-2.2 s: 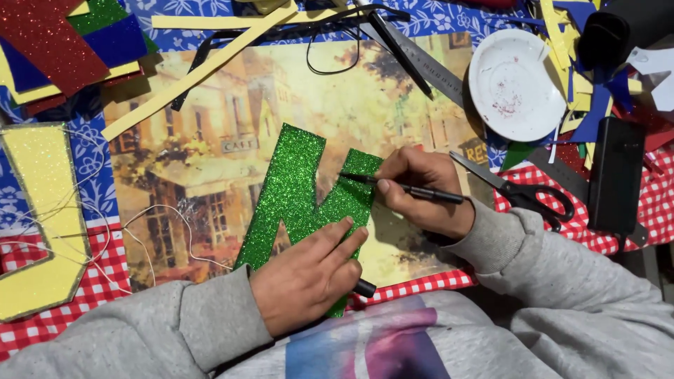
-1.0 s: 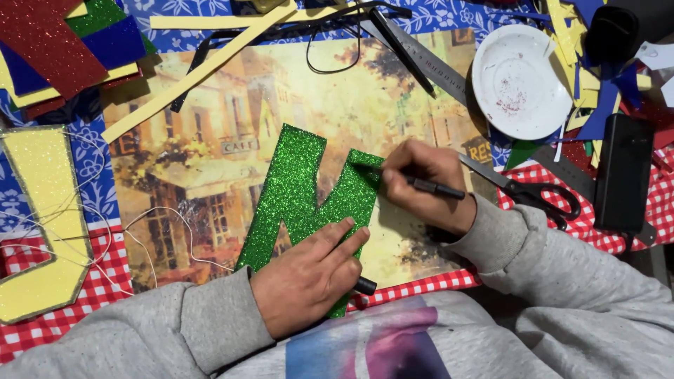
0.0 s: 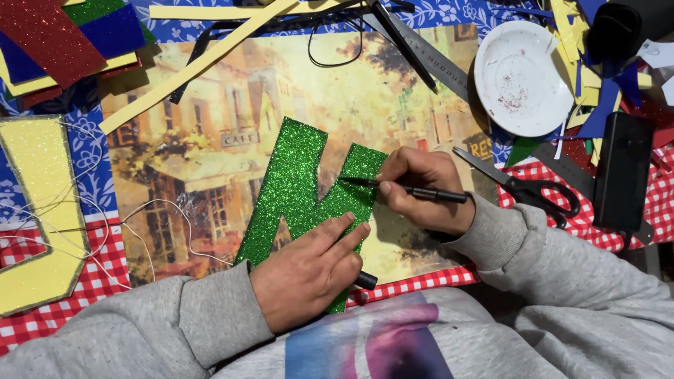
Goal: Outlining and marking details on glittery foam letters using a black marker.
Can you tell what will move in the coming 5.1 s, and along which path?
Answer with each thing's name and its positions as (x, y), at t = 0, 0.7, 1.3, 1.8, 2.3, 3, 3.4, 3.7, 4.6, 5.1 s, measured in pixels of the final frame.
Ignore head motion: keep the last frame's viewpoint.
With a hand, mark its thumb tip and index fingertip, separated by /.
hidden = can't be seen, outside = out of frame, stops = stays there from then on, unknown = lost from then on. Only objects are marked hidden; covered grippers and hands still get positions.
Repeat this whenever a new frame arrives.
green glitter foam letter M: (307, 213) (307, 212) (308, 213) (300, 163) (294, 154) (334, 175) (351, 182) (367, 200) (381, 226) (382, 226)
black marker: (405, 189) (399, 197) (388, 214) (458, 130) (439, 127) (439, 118) (426, 121) (435, 137) (384, 181) (384, 170)
black marker cap: (365, 280) (366, 278) (367, 276) (331, 233) (264, 138) (321, 210) (357, 269) (365, 279) (375, 303) (376, 302)
left hand: (346, 278)/(345, 261) (347, 279)/(346, 261) (346, 279)/(349, 257) (317, 254)/(339, 226) (282, 176)/(256, 125) (315, 228)/(309, 203) (346, 275)/(338, 243) (343, 275)/(346, 251) (360, 304)/(354, 283) (359, 301)/(354, 282)
right hand: (385, 188)/(390, 185) (378, 193)/(386, 189) (370, 208)/(374, 200) (448, 119)/(446, 111) (426, 126)/(425, 110) (418, 117)/(423, 99) (405, 129)/(414, 103) (418, 135)/(414, 120) (364, 183)/(359, 174) (363, 173)/(358, 165)

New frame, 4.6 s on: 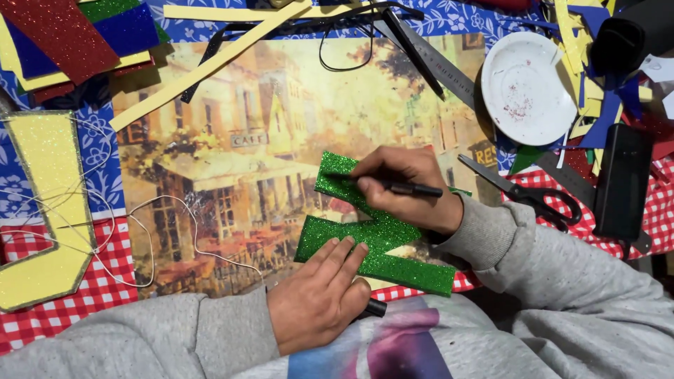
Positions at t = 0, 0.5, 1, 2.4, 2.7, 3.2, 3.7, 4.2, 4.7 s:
black marker: (385, 184) (385, 173) (381, 186) (384, 167) (384, 167) (385, 167) (385, 171) (381, 181) (380, 184)
right hand: (365, 186)/(360, 177) (365, 176)/(360, 167) (359, 192)/(354, 183) (363, 168)/(356, 161) (365, 165)/(359, 158) (364, 166)/(358, 160) (363, 173)/(357, 166) (361, 187)/(353, 180) (359, 190)/(353, 181)

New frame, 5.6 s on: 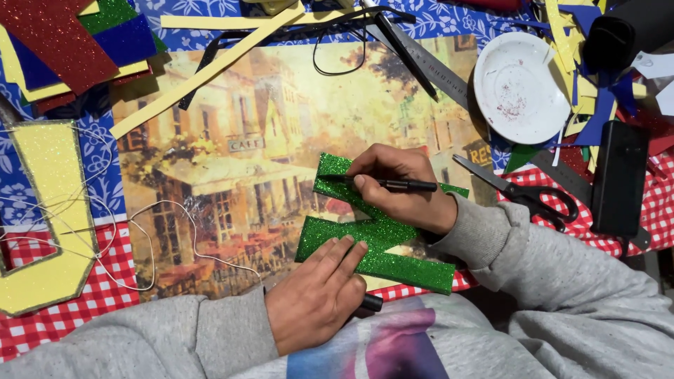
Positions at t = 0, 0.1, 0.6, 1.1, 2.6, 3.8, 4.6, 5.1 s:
green glitter foam letter M: (381, 227) (382, 227) (381, 225) (335, 182) (366, 188) stops
black marker: (379, 182) (377, 188) (396, 172) (449, 166) (364, 242) (361, 230) (367, 212) (384, 193)
black marker cap: (371, 302) (371, 302) (369, 299) (368, 290) (356, 306) (358, 309) stops
left hand: (354, 300)/(351, 282) (354, 300)/(350, 283) (353, 298)/(350, 280) (364, 311)/(350, 274) (339, 309)/(332, 288) (337, 310)/(332, 292) stops
right hand: (361, 184)/(355, 177) (359, 187)/(353, 179) (369, 176)/(362, 171) (430, 170)/(429, 146) (351, 249)/(353, 235) (347, 243)/(347, 234) (350, 231)/(353, 224) (360, 209)/(353, 200)

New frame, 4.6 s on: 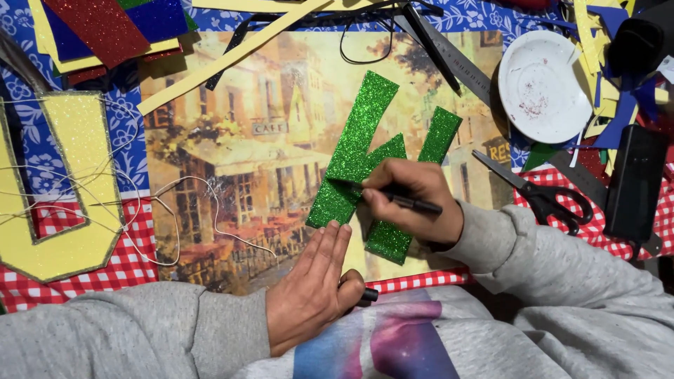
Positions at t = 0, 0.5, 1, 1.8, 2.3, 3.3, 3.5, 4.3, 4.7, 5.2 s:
green glitter foam letter M: (381, 168) (383, 170) (382, 169) (382, 167) (383, 169) (384, 168) (384, 167) (381, 195) stops
black marker: (384, 196) (404, 177) (380, 211) (375, 218) (382, 198) (385, 192) (392, 179) (386, 204) (377, 212) (380, 199)
black marker cap: (369, 295) (370, 295) (370, 295) (370, 295) (371, 295) (371, 296) (371, 295) (370, 280) stops
right hand: (366, 213)/(370, 206) (379, 191)/(372, 182) (358, 208)/(359, 193) (358, 210)/(354, 196) (366, 189)/(363, 175) (368, 185)/(365, 172) (369, 181)/(367, 171) (363, 205)/(360, 189) (355, 212)/(350, 196) (358, 196)/(354, 183)

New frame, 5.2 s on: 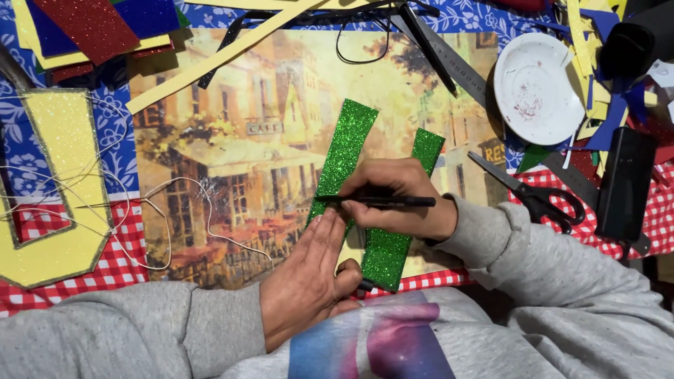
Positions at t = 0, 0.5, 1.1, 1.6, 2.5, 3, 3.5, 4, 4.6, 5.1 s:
black marker: (375, 200) (380, 197) (387, 174) (392, 161) (388, 171) (392, 168) (419, 116) (392, 151) (402, 125) (400, 122)
black marker cap: (365, 285) (365, 285) (366, 286) (367, 284) (366, 286) (366, 286) (382, 248) stops
left hand: (359, 306)/(338, 270) (360, 308)/(337, 270) (360, 309)/(338, 270) (360, 307)/(338, 270) (360, 308)/(337, 271) (361, 306)/(336, 269) (358, 253)/(358, 229) stops
right hand: (353, 197)/(349, 184) (358, 193)/(354, 181) (358, 188)/(355, 176) (360, 175)/(358, 164) (363, 174)/(361, 164) (365, 173)/(363, 161) (377, 122)/(382, 107) (356, 157)/(369, 154) (364, 142)/(368, 143) (362, 137)/(369, 138)

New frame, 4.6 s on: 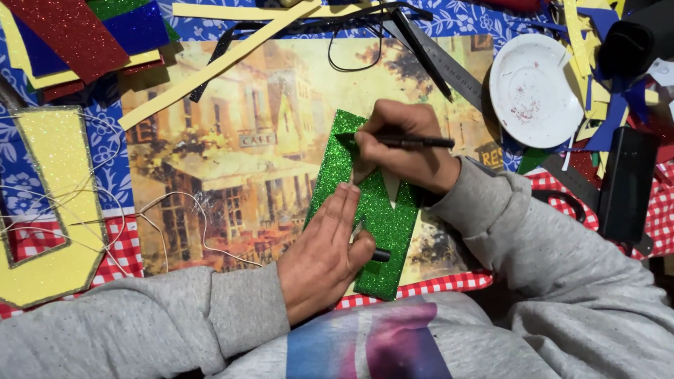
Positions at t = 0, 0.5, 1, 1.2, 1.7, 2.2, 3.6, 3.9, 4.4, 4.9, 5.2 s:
black marker: (395, 140) (393, 137) (395, 132) (395, 142) (394, 142) (395, 137) (397, 128) (398, 123) (398, 125) (393, 139) (393, 145)
right hand: (359, 157)/(362, 157) (356, 152)/(364, 153) (356, 145)/(364, 149) (356, 151)/(366, 150) (357, 148)/(366, 146) (361, 132)/(369, 134) (362, 124)/(374, 128) (358, 123)/(371, 127) (360, 126)/(371, 129) (360, 133)/(373, 136) (357, 147)/(367, 148)

